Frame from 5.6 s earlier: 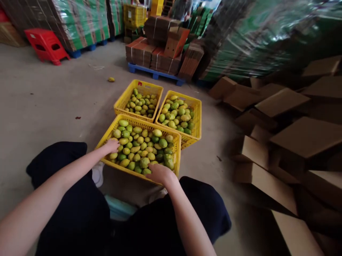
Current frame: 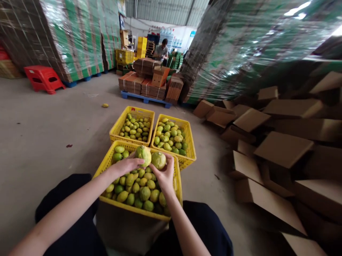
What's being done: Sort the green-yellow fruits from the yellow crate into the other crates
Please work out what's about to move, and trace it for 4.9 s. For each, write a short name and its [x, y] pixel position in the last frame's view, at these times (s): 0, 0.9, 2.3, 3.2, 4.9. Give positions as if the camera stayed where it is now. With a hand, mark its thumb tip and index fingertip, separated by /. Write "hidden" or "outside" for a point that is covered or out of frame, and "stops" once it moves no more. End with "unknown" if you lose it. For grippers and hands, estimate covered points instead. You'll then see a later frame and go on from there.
large green fruit: [159, 160] [162, 158] [154, 161] [161, 166] [138, 128]
large yellow-green fruit: [143, 156] [145, 156] hidden [144, 160] [119, 149]
right hand: [151, 163]/[163, 155] [155, 165]/[164, 152] [159, 163]/[158, 156] [168, 154]/[162, 155] [146, 140]/[144, 143]

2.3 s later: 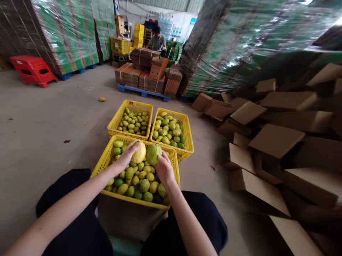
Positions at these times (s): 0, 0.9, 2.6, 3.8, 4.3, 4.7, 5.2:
large green fruit: [153, 154] [159, 159] [136, 122] hidden hidden hidden hidden
large yellow-green fruit: hidden [142, 154] [118, 143] hidden hidden hidden hidden
right hand: [158, 156]/[157, 150] [166, 147]/[161, 149] [144, 134]/[143, 137] [137, 202]/[138, 190] [133, 219]/[133, 207] [129, 212]/[128, 199] [144, 203]/[143, 188]

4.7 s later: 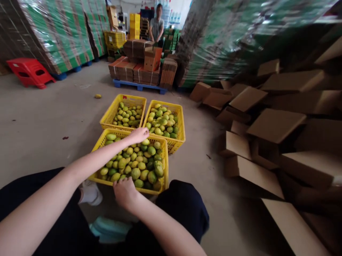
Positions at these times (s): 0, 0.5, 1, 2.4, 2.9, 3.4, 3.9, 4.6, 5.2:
large pale green oval fruit: [159, 169] [159, 169] hidden [151, 147] [143, 138] [148, 138] [140, 140] [144, 145] [145, 149]
elongated yellow-green fruit: hidden hidden hidden [127, 135] [127, 128] [125, 130] [127, 136] [117, 133] [126, 144]
left hand: [146, 135]/[145, 135] [117, 176]/[115, 176] [116, 174]/[118, 176] [123, 129]/[127, 140] [129, 138]/[128, 123] [127, 142]/[127, 127] [128, 147]/[131, 128] [115, 123]/[123, 126] [125, 135]/[131, 130]
right hand: [115, 195]/[116, 185] [128, 187]/[129, 174] unknown

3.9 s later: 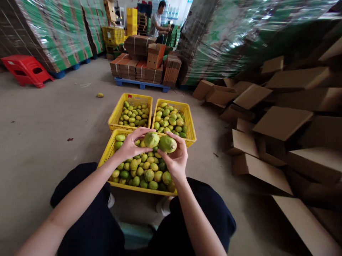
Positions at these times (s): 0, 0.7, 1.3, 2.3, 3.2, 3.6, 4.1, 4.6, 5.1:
large pale green oval fruit: [167, 144] [167, 148] [167, 152] [163, 148] [165, 139] [165, 139] [168, 149] stops
elongated yellow-green fruit: [151, 139] [138, 136] [145, 146] [144, 142] [146, 133] [150, 133] [146, 140] [145, 145] [143, 145]
left hand: [153, 151]/[155, 131] [136, 126]/[143, 128] [144, 137]/[149, 131] [142, 132]/[149, 129] [147, 133]/[149, 123] [153, 144]/[151, 126] [142, 137]/[149, 127] [143, 136]/[150, 131] [142, 138]/[147, 131]
right hand: [159, 149]/[171, 136] [171, 138]/[162, 139] [173, 141]/[168, 139] [168, 138]/[162, 138] [163, 143]/[169, 130] [158, 149]/[171, 132] [177, 139]/[169, 137] [173, 141]/[171, 138] [177, 142]/[174, 138]

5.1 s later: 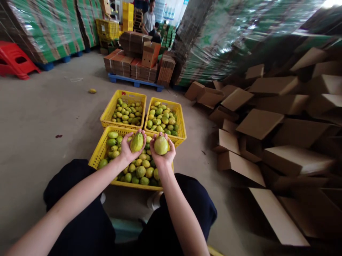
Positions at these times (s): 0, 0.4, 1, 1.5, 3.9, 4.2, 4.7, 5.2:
large pale green oval fruit: [161, 146] [162, 147] [143, 167] hidden hidden hidden hidden hidden
elongated yellow-green fruit: [137, 142] [139, 142] [129, 145] [109, 142] hidden hidden hidden hidden
left hand: [136, 135]/[141, 128] [137, 136]/[142, 128] [129, 138]/[135, 135] [108, 136]/[112, 133] [114, 171]/[114, 173] [116, 175]/[114, 179] [122, 178]/[116, 174] [127, 177]/[117, 168]
right hand: [169, 139]/[167, 136] [167, 140]/[167, 138] [138, 157]/[139, 159] [130, 145]/[132, 141] [145, 175]/[148, 170] [147, 164]/[148, 158] [150, 167]/[152, 164] unknown

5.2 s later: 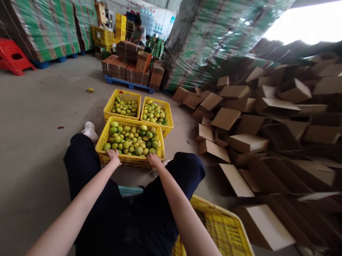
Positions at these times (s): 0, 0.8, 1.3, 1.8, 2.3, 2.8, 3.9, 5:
green-yellow oval fruit: hidden hidden hidden hidden [125, 152] [125, 147] [135, 134] [132, 141]
round bright green fruit: [149, 134] [149, 134] [149, 134] [149, 134] [151, 134] [153, 129] [147, 137] [146, 144]
left hand: [130, 151]/[120, 147] [118, 154]/[118, 155] [115, 149]/[115, 151] [123, 146]/[123, 145] [128, 143]/[129, 143] [123, 143]/[125, 141] [138, 143]/[132, 130] [129, 134]/[130, 133]

